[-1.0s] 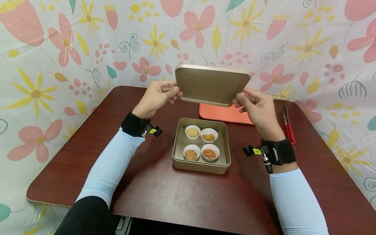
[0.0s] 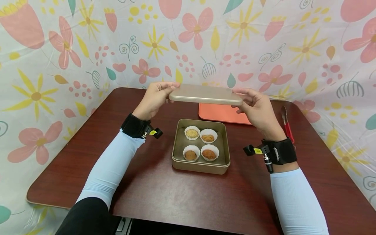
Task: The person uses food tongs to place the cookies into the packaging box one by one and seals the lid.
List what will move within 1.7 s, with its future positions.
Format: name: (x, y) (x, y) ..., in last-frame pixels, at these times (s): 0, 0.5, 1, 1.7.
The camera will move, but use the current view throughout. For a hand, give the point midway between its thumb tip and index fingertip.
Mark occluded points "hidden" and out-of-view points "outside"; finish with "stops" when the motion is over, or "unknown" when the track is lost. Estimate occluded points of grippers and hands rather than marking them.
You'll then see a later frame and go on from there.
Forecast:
gold metal box lid: (206, 95) (205, 100) (206, 109) (203, 125)
left hand: (183, 86) (186, 89) (188, 95) (190, 107)
right hand: (239, 95) (240, 97) (235, 104) (228, 113)

